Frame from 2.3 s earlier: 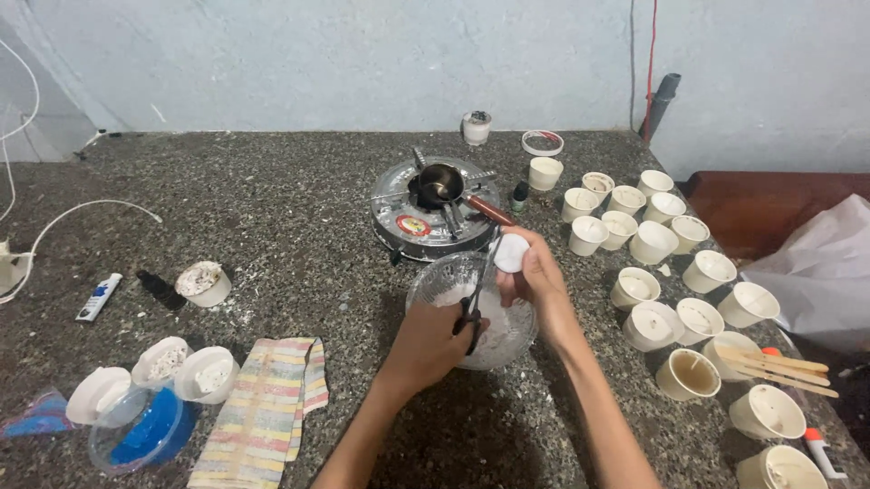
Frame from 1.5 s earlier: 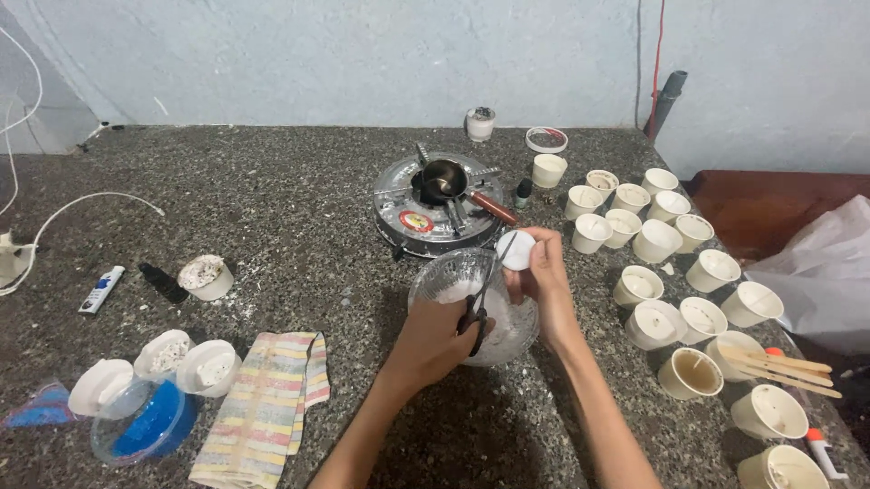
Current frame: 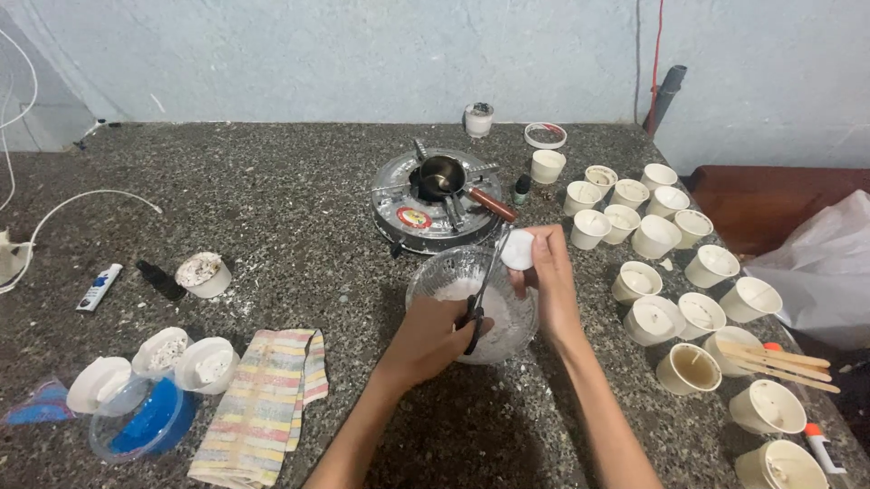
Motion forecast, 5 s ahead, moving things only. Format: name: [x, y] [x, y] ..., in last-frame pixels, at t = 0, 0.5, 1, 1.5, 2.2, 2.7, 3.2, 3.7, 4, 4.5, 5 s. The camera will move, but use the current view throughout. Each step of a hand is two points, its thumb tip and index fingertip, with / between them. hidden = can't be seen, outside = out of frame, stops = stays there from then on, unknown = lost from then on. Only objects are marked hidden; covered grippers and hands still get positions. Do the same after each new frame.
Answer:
left hand: [479, 316]/[470, 337] [480, 321]/[472, 334] [481, 318]/[466, 333] [484, 316]/[473, 332] [490, 323]/[463, 336] [497, 328]/[473, 340] [491, 325]/[473, 330] [487, 325]/[470, 334] [479, 323]/[468, 336] [483, 327]/[467, 337] [473, 318]/[469, 335]
right hand: [541, 233]/[518, 236] [550, 233]/[519, 236] [546, 234]/[520, 235] [539, 243]/[511, 236] [540, 233]/[520, 243] [529, 240]/[522, 239] [533, 239]/[525, 243] [529, 246]/[524, 238] [535, 248]/[526, 241] [527, 253]/[526, 241] [549, 247]/[533, 236]

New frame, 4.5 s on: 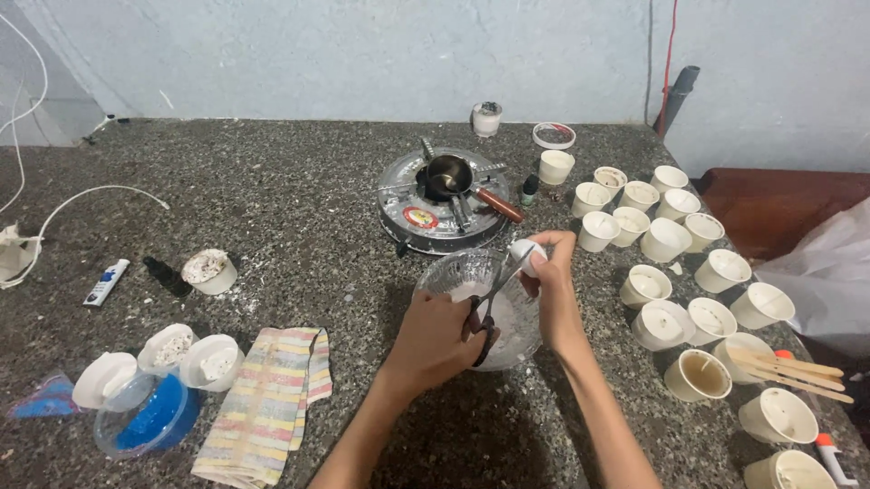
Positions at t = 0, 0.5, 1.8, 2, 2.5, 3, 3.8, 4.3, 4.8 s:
black-handled scissors: [491, 295] [486, 302] [480, 281] [459, 269] [456, 268] [486, 284] [489, 290] stops
left hand: [488, 330]/[472, 340] [479, 322]/[474, 338] [481, 324]/[469, 296] [484, 316]/[478, 294] [486, 295]/[471, 285] [477, 312]/[470, 309] [482, 319]/[477, 315] stops
right hand: [535, 257]/[533, 245] [557, 251]/[541, 240] [568, 242]/[540, 239] [570, 240]/[538, 240] [548, 241]/[528, 241] [566, 238]/[526, 236] [553, 241]/[536, 236] [553, 242]/[534, 235] [515, 279]/[528, 238]

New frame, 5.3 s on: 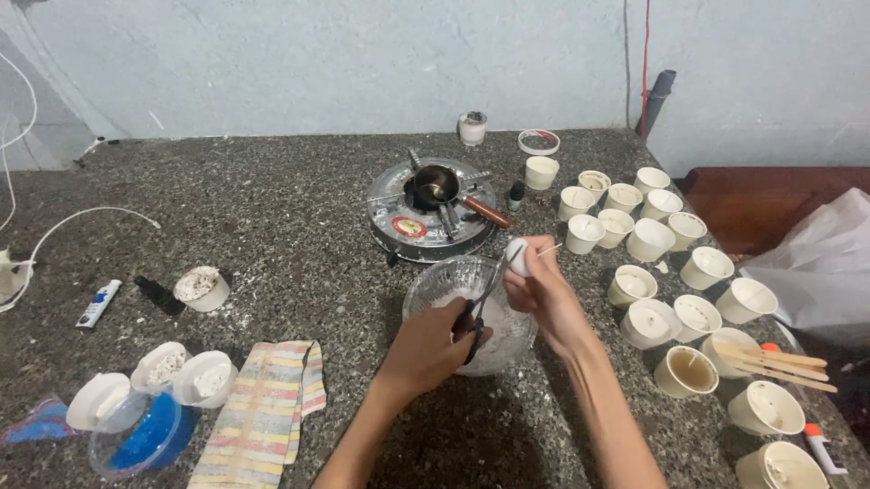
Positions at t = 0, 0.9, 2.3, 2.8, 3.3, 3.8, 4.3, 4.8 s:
left hand: [473, 331]/[470, 331] [483, 322]/[480, 342] [496, 330]/[476, 339] [495, 333]/[472, 337] [489, 333]/[463, 326] [481, 330]/[467, 324] [481, 334]/[472, 339] [475, 327]/[454, 318]
right hand: [533, 246]/[524, 247] [543, 240]/[526, 234] [541, 236]/[520, 235] [538, 241]/[516, 250] [528, 244]/[522, 256] [545, 239]/[523, 236] [544, 241]/[522, 247] [538, 235]/[502, 277]

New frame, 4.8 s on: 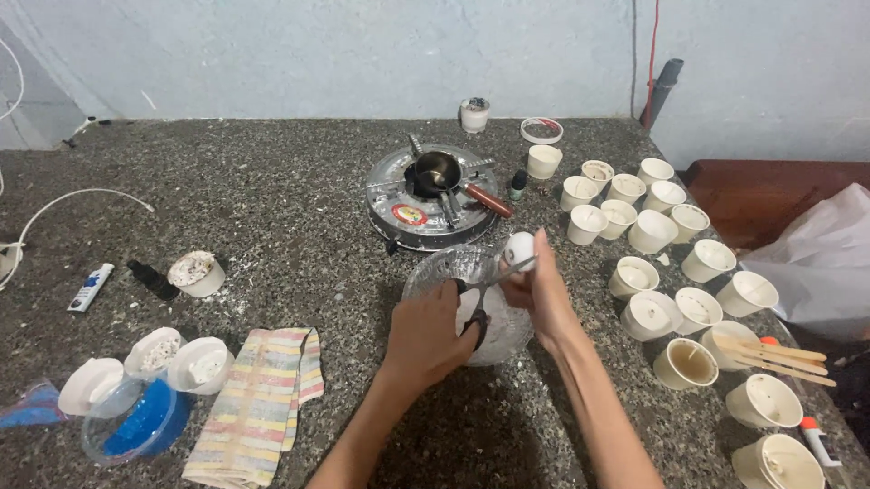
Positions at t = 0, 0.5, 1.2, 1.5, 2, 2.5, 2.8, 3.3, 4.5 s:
left hand: [475, 317]/[454, 307] [482, 317]/[469, 314] [490, 317]/[474, 320] [481, 324]/[460, 320] [484, 319]/[463, 317] [491, 319]/[485, 349] [491, 318]/[473, 323] [487, 322]/[480, 343] [502, 328]/[461, 341]
right hand: [543, 224]/[505, 267] [549, 236]/[526, 236] [548, 239]/[524, 228] [546, 235]/[515, 238] [556, 229]/[526, 219] [548, 236]/[530, 226] [554, 233]/[516, 229] [545, 238]/[526, 226] [535, 230]/[521, 244]

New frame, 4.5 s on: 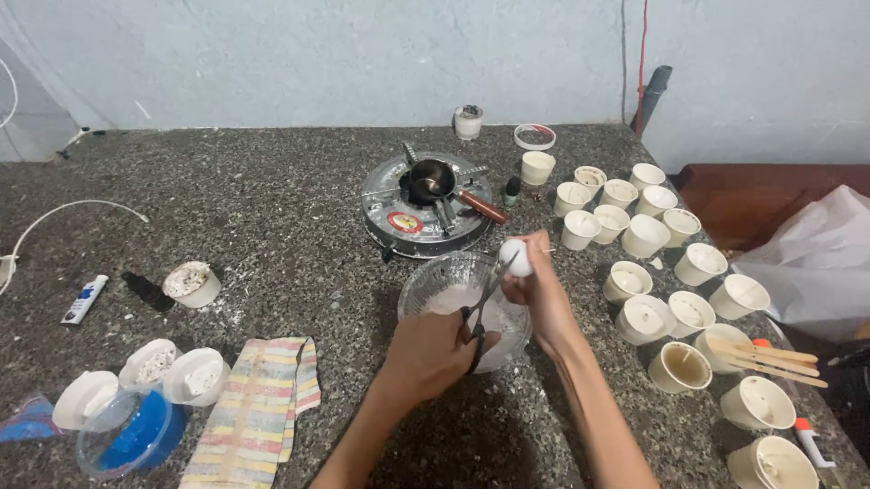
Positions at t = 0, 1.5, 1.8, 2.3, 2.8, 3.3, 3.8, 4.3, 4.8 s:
left hand: [499, 335]/[458, 349] [492, 327]/[481, 353] [478, 330]/[467, 325] [493, 331]/[463, 324] [476, 329]/[452, 336] [492, 327]/[458, 334] [471, 327]/[452, 331] [492, 334]/[457, 332] [496, 333]/[464, 338]

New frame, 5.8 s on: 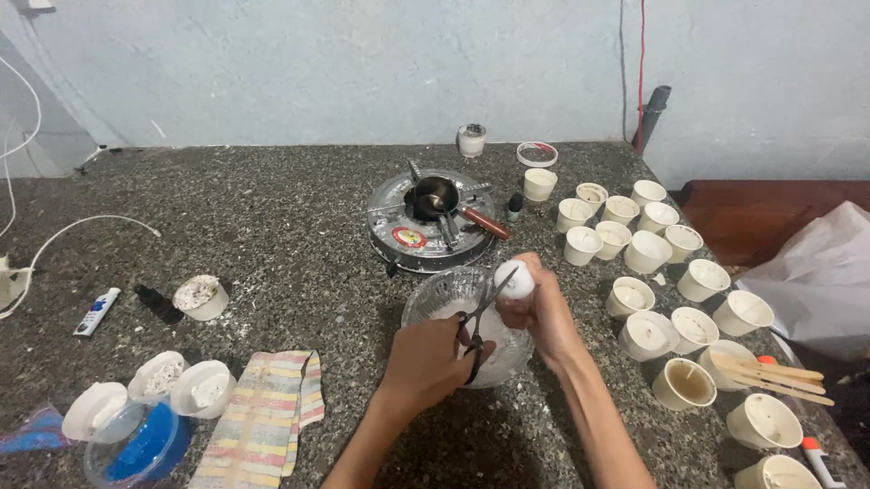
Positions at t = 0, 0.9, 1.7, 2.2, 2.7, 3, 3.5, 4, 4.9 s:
black-handled scissors: [478, 314] [453, 305] [476, 317] [476, 316] [475, 315] [477, 321] [471, 307] stops
small white wax candle: [514, 280] [517, 264] [515, 265] [515, 263] [513, 266] [511, 267] [499, 250] [499, 259] [510, 260]
left hand: [492, 345]/[463, 351] [467, 321]/[449, 340] [481, 338]/[466, 343] [493, 343]/[464, 343] [494, 342]/[458, 354] [498, 350]/[464, 352] [490, 333]/[459, 345] stops
right hand: [527, 261]/[510, 276] [532, 258]/[526, 255] [518, 266]/[517, 255] [514, 273]/[514, 253] [514, 278]/[519, 250] [514, 276]/[517, 257] [499, 257]/[502, 239] [498, 265]/[503, 252] [517, 262]/[511, 252]

